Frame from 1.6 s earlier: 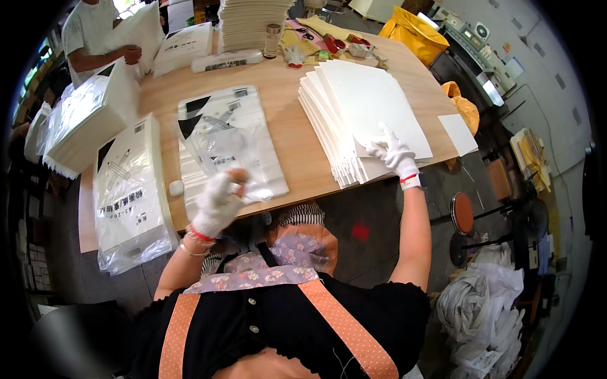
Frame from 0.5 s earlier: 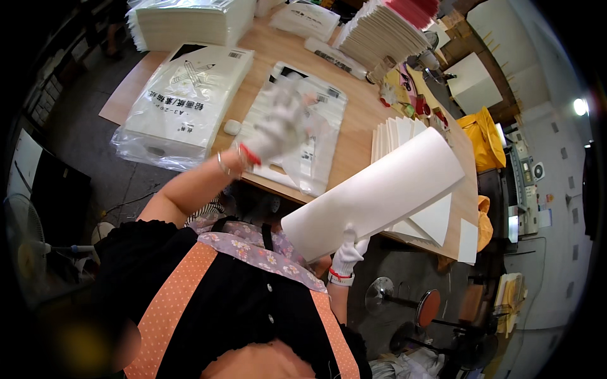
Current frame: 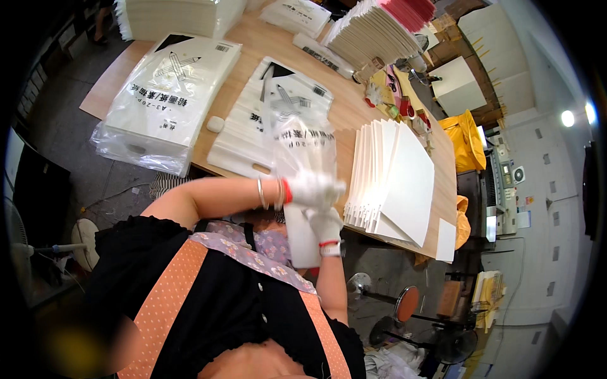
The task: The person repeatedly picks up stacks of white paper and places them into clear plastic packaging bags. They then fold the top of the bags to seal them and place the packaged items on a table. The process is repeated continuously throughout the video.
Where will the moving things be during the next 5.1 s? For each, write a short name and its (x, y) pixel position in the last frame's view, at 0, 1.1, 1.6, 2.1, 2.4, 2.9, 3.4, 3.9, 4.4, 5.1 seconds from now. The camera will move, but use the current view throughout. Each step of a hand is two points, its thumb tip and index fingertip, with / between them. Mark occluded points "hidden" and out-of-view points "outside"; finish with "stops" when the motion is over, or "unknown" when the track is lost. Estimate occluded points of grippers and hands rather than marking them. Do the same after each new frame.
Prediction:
white paper bundle: (305, 204) (267, 186) (253, 206) (256, 190) (265, 164) (193, 83) (172, 88) stops
clear printed plastic bag: (300, 137) (275, 143) (262, 178) (255, 190) (261, 171) (190, 88) (166, 98) stops
clear printed plastic bag: (249, 118) (249, 118) (249, 118) (249, 118) (249, 118) (249, 118) (249, 118) (249, 118) (276, 117) (281, 124)
left hand: (323, 185)/(332, 179) (296, 135)/(310, 103) (225, 155)/(226, 147) (195, 225)/(197, 222) (190, 215)/(197, 213) (121, 136)/(130, 134) (175, 185)/(175, 181) (259, 166)/(258, 162) (274, 136)/(272, 135) (287, 113)/(295, 94)
right hand: (309, 210)/(316, 202) (312, 199)/(318, 190) (307, 201)/(314, 189) (289, 256)/(297, 240) (288, 255)/(290, 243) (216, 165)/(210, 156) (240, 215)/(238, 220) (252, 219)/(248, 223) (276, 155)/(276, 152) (303, 181)/(304, 173)

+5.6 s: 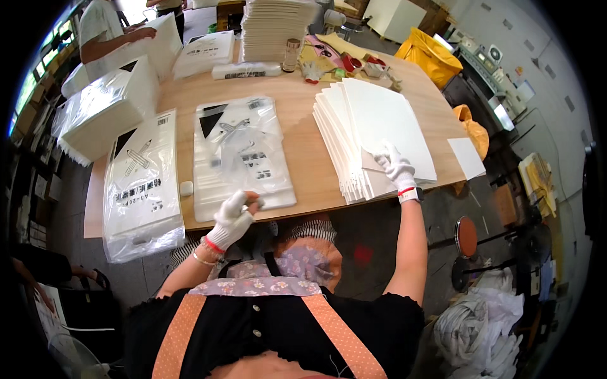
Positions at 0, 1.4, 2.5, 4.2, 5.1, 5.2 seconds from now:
white paper bundle: (387, 128) (298, 197) (236, 194) (138, 181) stops
clear printed plastic bag: (242, 161) (245, 158) (241, 203) (138, 193) stops
left hand: (256, 205)/(259, 199) (297, 184)/(301, 167) (209, 260)/(211, 254) (253, 211)/(249, 205) (250, 194)/(246, 195) (248, 193)/(245, 194)
right hand: (385, 155)/(383, 150) (308, 202)/(308, 192) (303, 247)/(298, 234) (278, 242)/(275, 244) (270, 233)/(269, 239) (265, 225)/(263, 231)

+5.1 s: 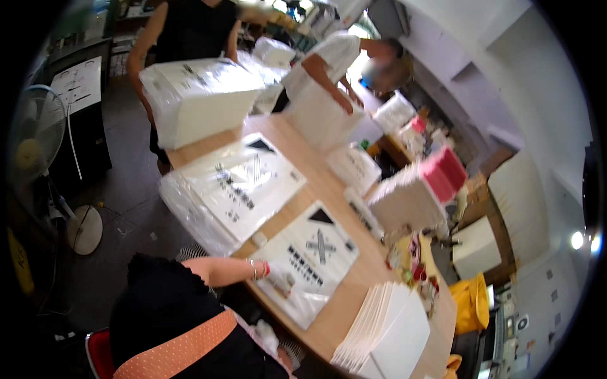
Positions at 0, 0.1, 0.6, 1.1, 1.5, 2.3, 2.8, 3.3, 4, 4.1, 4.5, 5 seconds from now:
white paper bundle: (398, 334) (398, 334) (398, 334) (398, 334) (410, 348) (354, 354) (356, 338) (290, 310) (269, 306) (268, 304) (271, 309) (274, 302)
clear printed plastic bag: (303, 262) (303, 262) (313, 268) (319, 271) (314, 269) (314, 269) (314, 268) (310, 276) (296, 274) (294, 271) (294, 282) (270, 303)
left hand: (289, 293)/(285, 290) (290, 292)/(286, 288) (308, 252)/(308, 257) (325, 264)/(336, 253) (312, 309)/(322, 306) (296, 353)/(315, 339) (344, 269)/(350, 267) (297, 321)/(308, 318) (245, 266)/(243, 272) (245, 269)/(243, 267) (241, 274)/(241, 271) (214, 298)/(220, 294)
right hand: (264, 323)/(258, 325) (270, 317)/(263, 317) (302, 309)/(310, 304) (299, 298)/(306, 291) (376, 346)/(388, 342) (337, 376)/(333, 363) (319, 364)/(321, 361) (321, 325)/(335, 327) (296, 330)/(313, 323) (304, 320)/(318, 313) (301, 332)/(314, 325) (273, 358)/(273, 361)

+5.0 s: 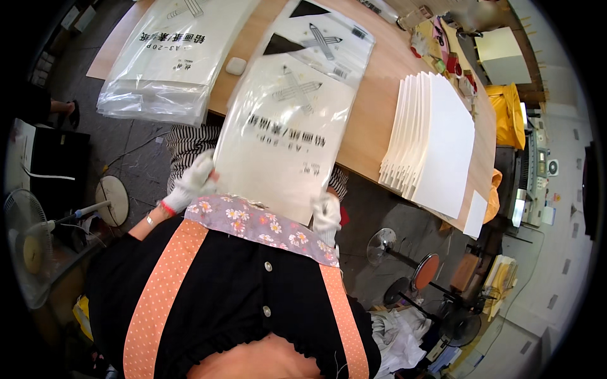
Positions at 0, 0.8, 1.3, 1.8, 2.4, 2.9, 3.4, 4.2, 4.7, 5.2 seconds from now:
white paper bundle: (283, 133) (287, 82) (184, 27) stops
clear printed plastic bag: (283, 133) (285, 90) (178, 40) stops
white paper bundle: (446, 147) (446, 147) (446, 147) (446, 147) (446, 147) (446, 147) (450, 154) (385, 164) (355, 135) (301, 113)
clear printed plastic bag: (324, 40) (324, 40) (324, 40) (324, 40) (316, 65) (322, 70) (316, 77) (316, 77) (299, 70) (316, 71)
left hand: (216, 166)/(220, 156) (222, 125)/(224, 133) (113, 109)/(116, 105) (290, 113)/(291, 108) (295, 39)/(298, 41) (326, 60)/(341, 49) (319, 122)/(337, 121) (318, 210)/(347, 193) (330, 56)/(342, 46) (298, 134)/(312, 126)
right hand: (314, 198)/(316, 201) (311, 148)/(309, 137) (207, 120)/(206, 118) (292, 169)/(289, 166) (313, 115)/(321, 115) (303, 113)/(310, 102) (418, 197)/(433, 188) (366, 190)/(367, 178) (349, 193)/(353, 184) (342, 130)/(361, 124)

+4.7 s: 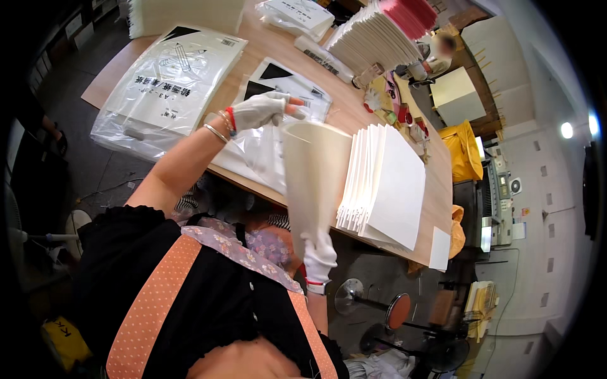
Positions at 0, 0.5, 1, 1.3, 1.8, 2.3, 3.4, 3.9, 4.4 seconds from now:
white paper bundle: (313, 185) (265, 169) (248, 186) (262, 154) (219, 86) (176, 79) stops
clear printed plastic bag: (266, 128) (279, 131) (248, 187) (258, 164) (215, 93) (168, 90) stops
left hand: (290, 116)/(301, 107) (263, 186)/(275, 179) (185, 224)/(189, 221) (189, 207)/(195, 203) (148, 128)/(153, 132) (111, 172)/(113, 173) (160, 178)/(156, 176) (157, 185)/(154, 177) (173, 202)/(174, 197)
right hand: (310, 236)/(313, 228) (302, 183)/(319, 177) (282, 243)/(293, 229) (284, 241)/(290, 228) (250, 158)/(246, 150) (238, 170)/(232, 168) (327, 180)/(327, 178) (301, 239)/(299, 238) (224, 200)/(224, 190)

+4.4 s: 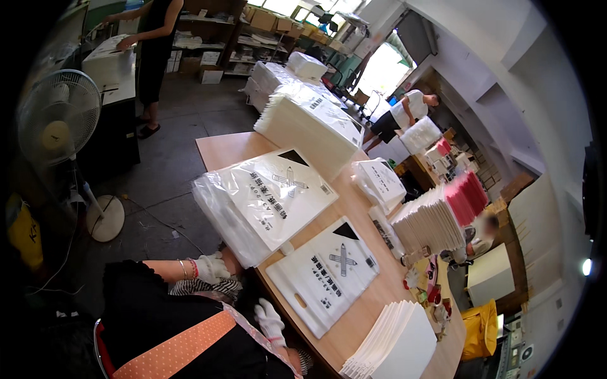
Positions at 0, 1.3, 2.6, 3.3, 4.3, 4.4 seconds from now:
white paper bundle: (403, 346) (403, 346) (403, 346) (409, 355) (364, 357) (373, 359)
clear printed plastic bag: (324, 275) (324, 275) (343, 283) (333, 280) stops
left hand: (220, 280)/(223, 278) (262, 295)/(265, 292) (352, 272)/(362, 265) (337, 338)/(342, 338) (347, 306)/(363, 288) (357, 296)/(365, 288)
right hand: (260, 307)/(263, 300) (247, 312)/(251, 306) (313, 286)/(321, 280) (395, 372)/(396, 368) (336, 373)/(337, 371) (333, 377)/(335, 376)

